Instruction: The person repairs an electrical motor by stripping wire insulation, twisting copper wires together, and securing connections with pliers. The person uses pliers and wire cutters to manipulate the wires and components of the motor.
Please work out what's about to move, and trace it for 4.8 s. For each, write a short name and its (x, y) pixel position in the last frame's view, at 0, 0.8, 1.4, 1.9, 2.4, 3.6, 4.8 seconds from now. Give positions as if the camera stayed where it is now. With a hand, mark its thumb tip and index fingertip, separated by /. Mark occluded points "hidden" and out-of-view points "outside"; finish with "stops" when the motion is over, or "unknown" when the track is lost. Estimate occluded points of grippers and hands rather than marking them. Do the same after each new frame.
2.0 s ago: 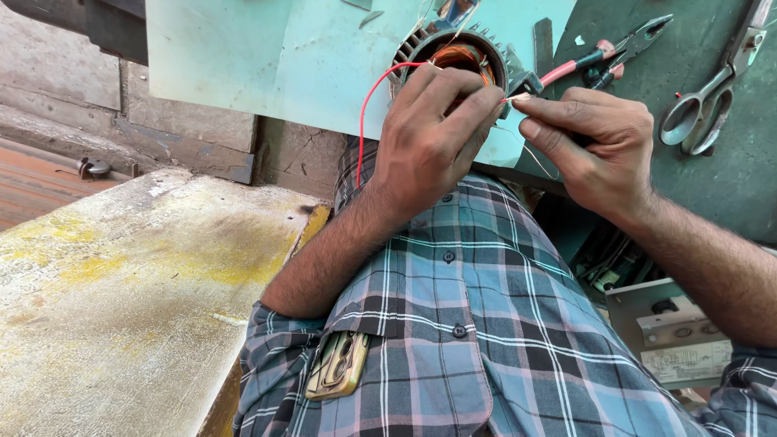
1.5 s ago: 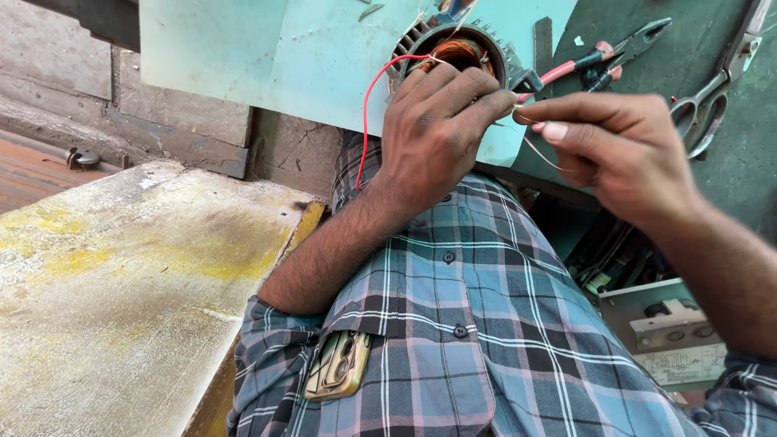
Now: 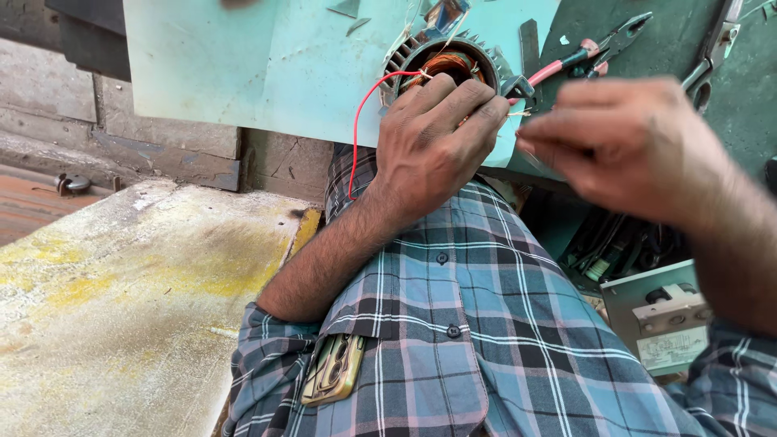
thin copper wire: (520, 117) (521, 120) (522, 150) (516, 109) (524, 118) (524, 122) (529, 123)
right hand: (535, 151)/(538, 138) (530, 156)/(527, 146) (505, 154)/(510, 149) (528, 88)/(536, 74) (534, 146)/(537, 136) (519, 126)/(521, 117) (546, 130)/(555, 121)

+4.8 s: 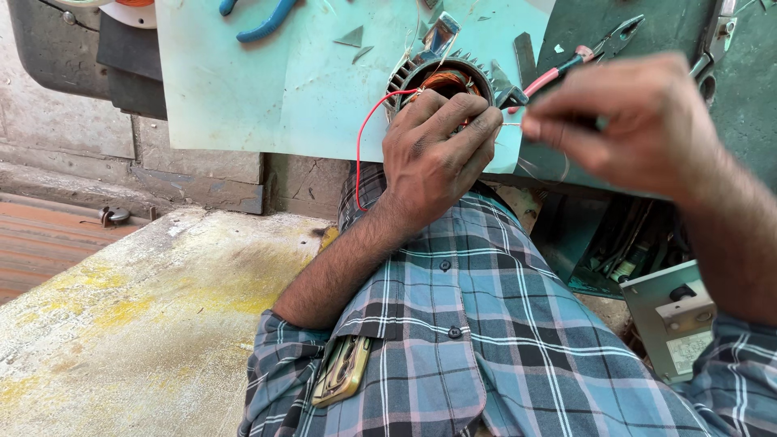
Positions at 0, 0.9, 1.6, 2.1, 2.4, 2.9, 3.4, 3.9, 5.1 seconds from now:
thin copper wire: (515, 124) (508, 110) (513, 111) (514, 125) (513, 120) (515, 127) (513, 153) (510, 159) (517, 120)
right hand: (533, 130)/(541, 120) (522, 92)/(529, 83) (528, 93)/(532, 89) (526, 159)/(527, 155) (517, 98)/(519, 94) (527, 140)/(533, 134) (510, 163)/(512, 153) (515, 169)/(516, 155) (533, 104)/(536, 99)

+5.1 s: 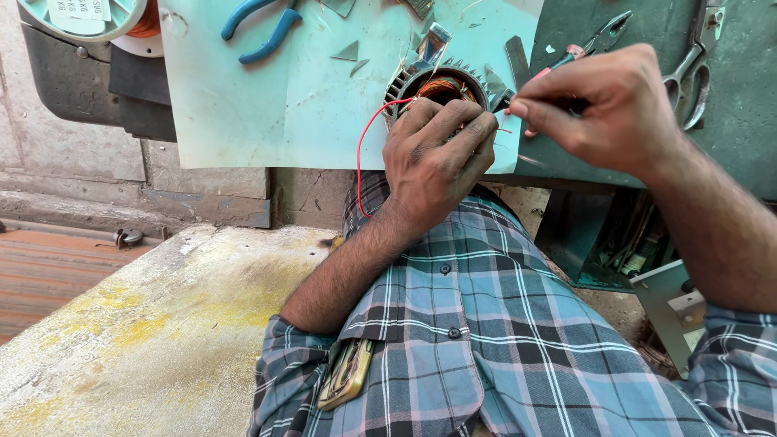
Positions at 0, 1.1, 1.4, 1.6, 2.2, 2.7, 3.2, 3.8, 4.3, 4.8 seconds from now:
thin copper wire: (504, 121) (509, 153) (510, 132) (509, 120) (504, 122) (503, 147) (505, 146) (504, 125) (505, 122) (510, 152)
right hand: (519, 105)/(522, 100) (497, 162)/(492, 160) (536, 138)/(535, 129) (521, 105)/(521, 99) (512, 135)/(514, 126) (521, 148)/(518, 134) (530, 144)/(510, 122) (517, 140)/(520, 127) (515, 110)/(523, 98) (517, 158)/(520, 145)

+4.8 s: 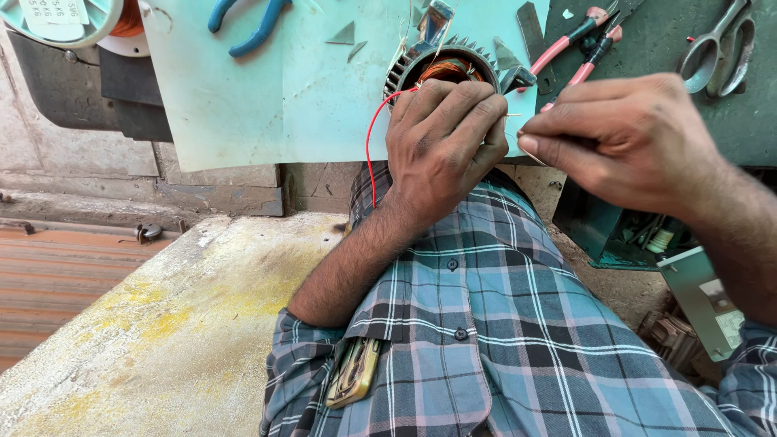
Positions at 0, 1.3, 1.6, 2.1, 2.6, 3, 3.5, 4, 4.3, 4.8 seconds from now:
thin copper wire: (520, 143) (518, 132) (515, 133) (520, 132) (517, 118) (524, 157) (515, 117) (517, 121) (512, 107) (520, 147)
right hand: (527, 149)/(531, 134) (516, 125)/(517, 108) (531, 155)/(530, 142) (517, 119)/(519, 106) (541, 107)/(550, 94) (518, 159)/(521, 146) (523, 100)/(539, 89) (529, 138)/(541, 132) (523, 96)/(536, 84) (530, 148)/(537, 139)

